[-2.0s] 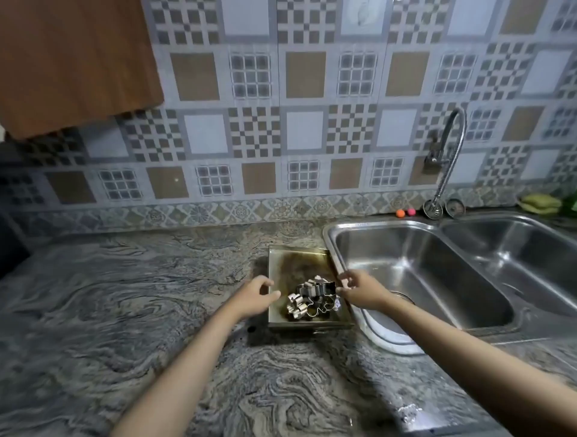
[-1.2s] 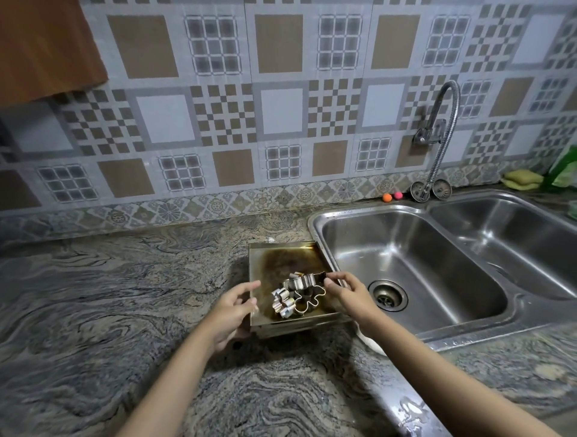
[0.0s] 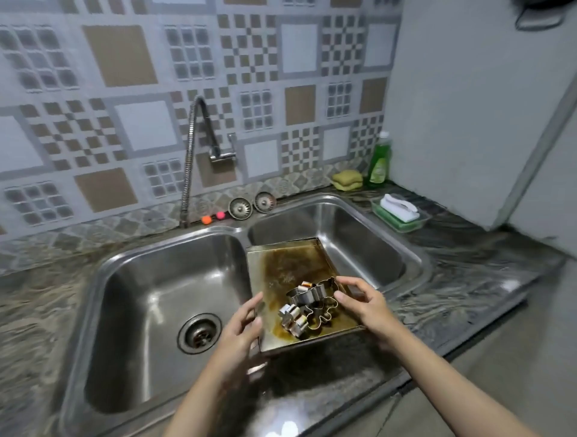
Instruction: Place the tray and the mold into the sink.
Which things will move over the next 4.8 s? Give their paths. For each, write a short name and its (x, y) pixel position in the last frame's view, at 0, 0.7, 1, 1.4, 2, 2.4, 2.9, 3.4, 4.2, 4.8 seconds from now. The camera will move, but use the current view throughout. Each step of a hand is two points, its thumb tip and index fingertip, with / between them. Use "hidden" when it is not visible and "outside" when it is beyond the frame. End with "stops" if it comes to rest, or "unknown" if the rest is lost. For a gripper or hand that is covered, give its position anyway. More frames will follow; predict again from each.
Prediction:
stained metal baking tray: (300, 290) (320, 244) (309, 256) (312, 265) (312, 266) (312, 266) (312, 266) (312, 266) (313, 270) (311, 252)
bunch of metal cookie cutter molds: (308, 307) (330, 254) (317, 264) (322, 277) (327, 275) (325, 277) (324, 276) (347, 299) stops
left hand: (269, 317)/(268, 294) (302, 270)/(302, 248) (293, 284)/(289, 263) (301, 292)/(298, 272) (322, 281)/(315, 274) (330, 284)/(311, 266) (325, 285)/(319, 264) (344, 304)/(341, 285) (310, 277)/(307, 273) (300, 256)/(303, 244)
right hand: (332, 296)/(334, 282) (345, 245)/(344, 233) (330, 251)/(328, 243) (328, 258)/(329, 256) (336, 277)/(329, 253) (335, 280)/(323, 255) (335, 276)/(323, 253) (361, 294)/(345, 280) (337, 271)/(337, 267) (350, 260)/(342, 252)

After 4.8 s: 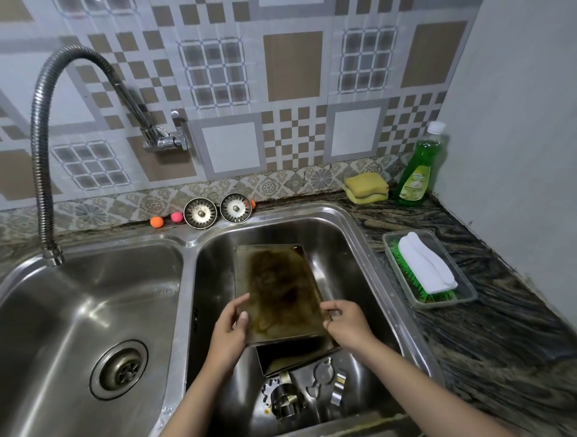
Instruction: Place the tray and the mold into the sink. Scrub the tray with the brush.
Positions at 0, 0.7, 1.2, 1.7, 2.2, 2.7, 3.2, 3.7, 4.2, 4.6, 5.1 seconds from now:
stained metal baking tray: (279, 294) (268, 288) (265, 276) (262, 274) (274, 282) (296, 292) (274, 279) (251, 275) (264, 277) (247, 273) (228, 264)
white scrub brush with green bristles: (423, 266) (412, 261) (386, 242) (269, 258) (260, 265) (294, 237) (240, 280) (262, 284) (247, 289) (248, 317) (274, 276)
left hand: (246, 313)/(254, 296) (233, 302)/(245, 282) (241, 298)/(249, 274) (230, 285)/(235, 266) (234, 293)/(241, 279) (243, 305)/(254, 291) (226, 301)/(233, 288) (229, 303)/(226, 284) (233, 307)/(231, 287) (215, 309)/(213, 292) (196, 296)/(202, 280)
right hand: (326, 327)/(320, 307) (405, 257)/(407, 232) (390, 227)/(390, 205) (268, 250)/(272, 224) (255, 273)/(258, 231) (284, 231)/(297, 198) (232, 289)/(239, 242) (251, 280)/(262, 238) (236, 289)/(249, 243) (237, 321)/(247, 269) (266, 270)/(278, 238)

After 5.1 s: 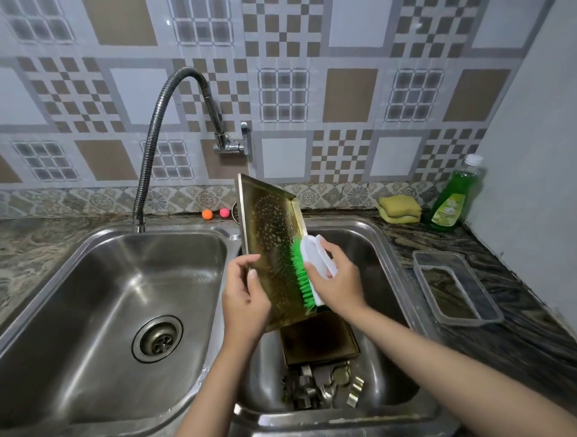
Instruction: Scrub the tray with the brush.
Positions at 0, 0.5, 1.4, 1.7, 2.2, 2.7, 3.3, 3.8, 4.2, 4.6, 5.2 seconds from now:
stained metal baking tray: (275, 252) (291, 258) (324, 285) (333, 288) (314, 270) (288, 251) (314, 265) (330, 282) (319, 282) (338, 301) (330, 293)
white scrub brush with green bristles: (313, 269) (325, 264) (319, 234) (317, 230) (341, 233) (377, 243) (369, 260) (367, 270) (342, 280) (341, 256) (343, 228)
left hand: (253, 270)/(261, 257) (264, 270)/(272, 258) (283, 288)/(292, 277) (289, 289)/(297, 278) (273, 276)/(282, 266) (252, 261)/(256, 251) (271, 287)/(274, 272) (319, 255)/(334, 252) (315, 258)/(328, 258) (305, 290)/(315, 267) (292, 277)/(290, 276)
right hand: (307, 263)/(319, 238) (320, 255)/(334, 234) (311, 230)/(325, 207) (308, 225)/(322, 199) (332, 225)/(349, 204) (362, 249)/(370, 218) (349, 280)/(346, 260) (348, 288)/(340, 274) (339, 278)/(336, 261) (332, 254)/(350, 222) (332, 223)/(349, 195)

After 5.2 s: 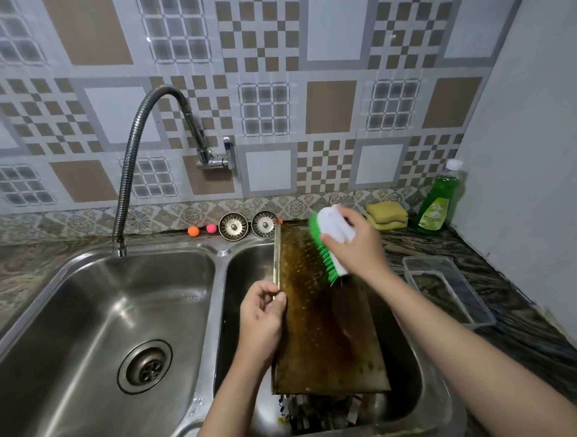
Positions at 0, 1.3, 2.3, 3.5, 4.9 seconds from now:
stained metal baking tray: (323, 308) (266, 285) (310, 294) (183, 361) (151, 354)
stained metal baking tray: (308, 360) (308, 360) (308, 360) (308, 360) (299, 325)
white scrub brush with green bristles: (332, 240) (331, 296) (344, 250) (313, 307) (343, 318)
left hand: (282, 294)/(280, 293) (237, 284)/(227, 290) (315, 310)/(308, 303) (115, 407)/(125, 386) (290, 337)/(288, 332)
right hand: (320, 235)/(336, 206) (320, 296)/(336, 262) (307, 266)/(302, 247) (297, 302)/(293, 275) (336, 315)/(338, 287)

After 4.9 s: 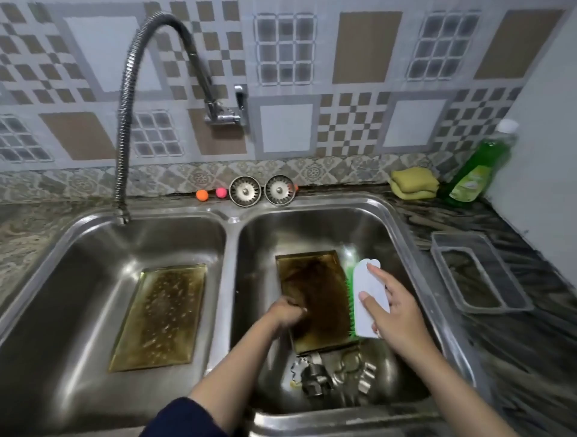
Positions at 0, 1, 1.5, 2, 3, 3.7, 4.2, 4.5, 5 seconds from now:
stained metal baking tray: (316, 300) (341, 245) (345, 250) (339, 291) (344, 269) (344, 271) (331, 256) (284, 246) (320, 252)
white scrub brush with green bristles: (367, 298) (473, 270) (414, 260) (318, 274) (329, 256) (339, 213) (310, 247) (309, 248) (335, 209)
left hand: (305, 309)/(303, 303) (303, 268)/(316, 244) (302, 270)/(305, 245) (283, 294)/(293, 284) (291, 276)/(299, 267) (289, 272)/(299, 263) (283, 268)/(292, 263) (262, 269)/(264, 262) (273, 272)/(279, 267)
right hand: (359, 294)/(363, 265) (462, 265)/(472, 240) (404, 257)/(419, 226) (310, 279)/(316, 247) (314, 262)/(323, 224) (324, 212)/(343, 179) (297, 248)/(311, 211) (296, 248)/(311, 211) (325, 210)/(338, 178)

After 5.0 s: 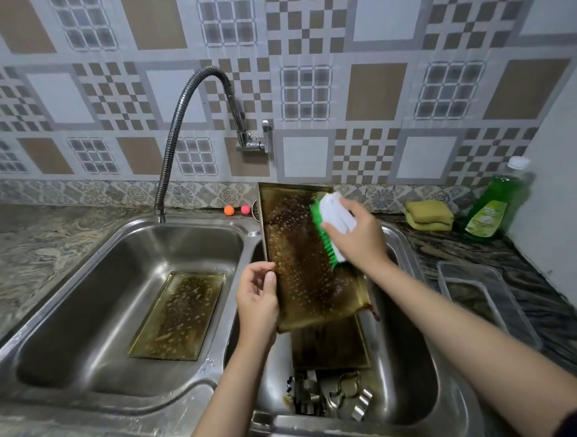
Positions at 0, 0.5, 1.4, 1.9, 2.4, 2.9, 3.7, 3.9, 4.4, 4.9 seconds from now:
stained metal baking tray: (309, 255) (294, 248) (341, 278) (341, 283) (352, 295) (332, 279) (333, 279) (335, 282) (329, 282) (324, 287)
white scrub brush with green bristles: (334, 225) (366, 243) (386, 262) (361, 275) (331, 246) (350, 248) (330, 252) (358, 226) (357, 224) (375, 225)
left hand: (271, 273)/(275, 267) (257, 278)/(265, 271) (304, 274)/(307, 270) (339, 256)/(352, 259) (324, 285)/(327, 275) (303, 278)/(303, 275) (309, 273)/(313, 272) (311, 280)/(319, 279) (342, 295)/(350, 288) (277, 287)/(282, 273)
right hand: (324, 224)/(339, 198) (354, 257)/(366, 223) (364, 277)/(367, 259) (349, 277)/(354, 259) (324, 248)/(337, 209) (342, 246)/(357, 210) (324, 251)/(344, 215) (347, 222)/(368, 193) (322, 243)/(320, 231) (355, 231)/(355, 216)

